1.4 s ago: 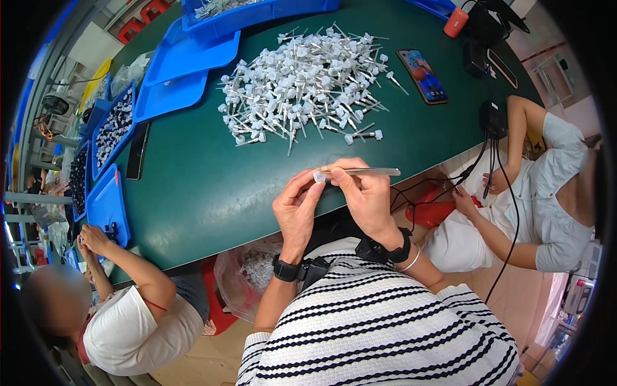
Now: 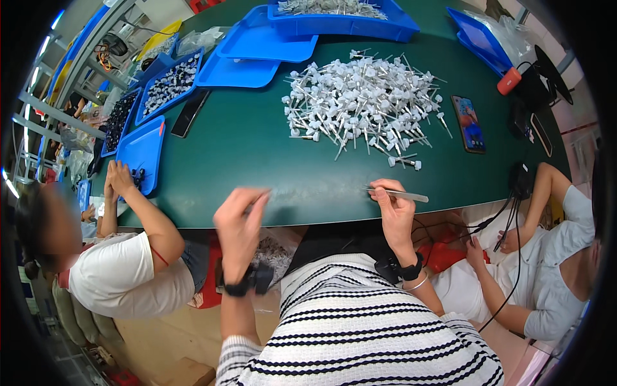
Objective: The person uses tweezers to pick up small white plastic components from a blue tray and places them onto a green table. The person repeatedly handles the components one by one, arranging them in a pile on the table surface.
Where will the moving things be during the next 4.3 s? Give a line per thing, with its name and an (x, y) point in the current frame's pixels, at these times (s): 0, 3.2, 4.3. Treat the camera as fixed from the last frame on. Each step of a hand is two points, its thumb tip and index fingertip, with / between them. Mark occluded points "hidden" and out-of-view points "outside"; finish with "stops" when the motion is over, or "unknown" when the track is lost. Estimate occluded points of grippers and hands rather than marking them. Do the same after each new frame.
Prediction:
metal tweezers: (398, 194) (398, 195) (383, 192)
left hand: (264, 198)/(264, 192) (356, 190)/(354, 177) (353, 189)/(352, 176)
right hand: (377, 189)/(375, 186) (374, 184)/(371, 176) (363, 183)/(363, 180)

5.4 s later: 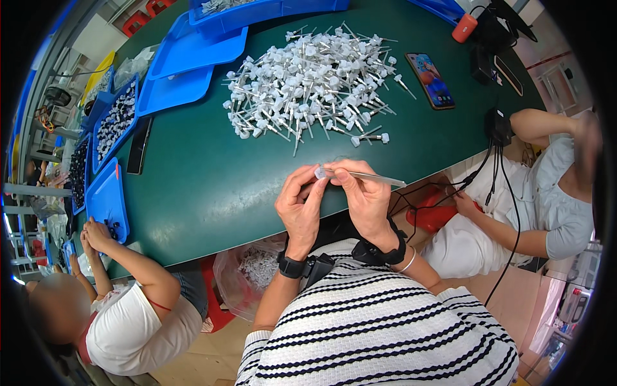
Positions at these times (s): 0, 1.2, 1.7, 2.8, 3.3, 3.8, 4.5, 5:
white plastic component with metal shaft: hidden hidden hidden hidden hidden (236, 120) (315, 183) (322, 174)
left hand: (322, 181)/(316, 168) (321, 182)/(317, 169) (320, 182)/(314, 169) (316, 180)/(310, 166) (267, 253)/(266, 248) (245, 147)/(250, 132) (317, 191)/(315, 180) (323, 182)/(323, 169)
right hand: (338, 171)/(333, 166) (334, 168)/(332, 169) (335, 169)/(334, 168) (340, 171)/(334, 164) (354, 173)/(348, 168) (349, 178)/(344, 172) (344, 181)/(335, 173) (348, 174)/(339, 166)

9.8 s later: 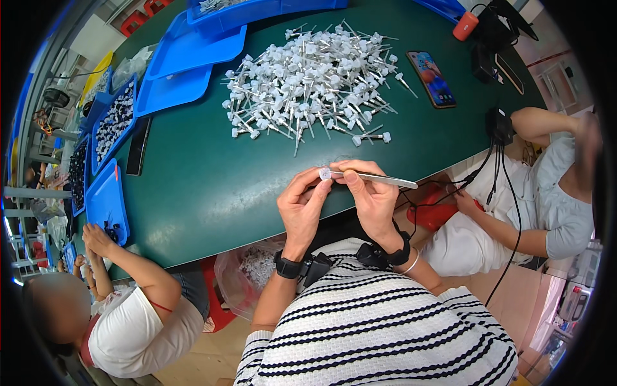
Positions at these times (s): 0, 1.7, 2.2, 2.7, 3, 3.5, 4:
white plastic component with metal shaft: (325, 174) hidden (325, 173) (319, 171) (311, 180) (301, 195) hidden

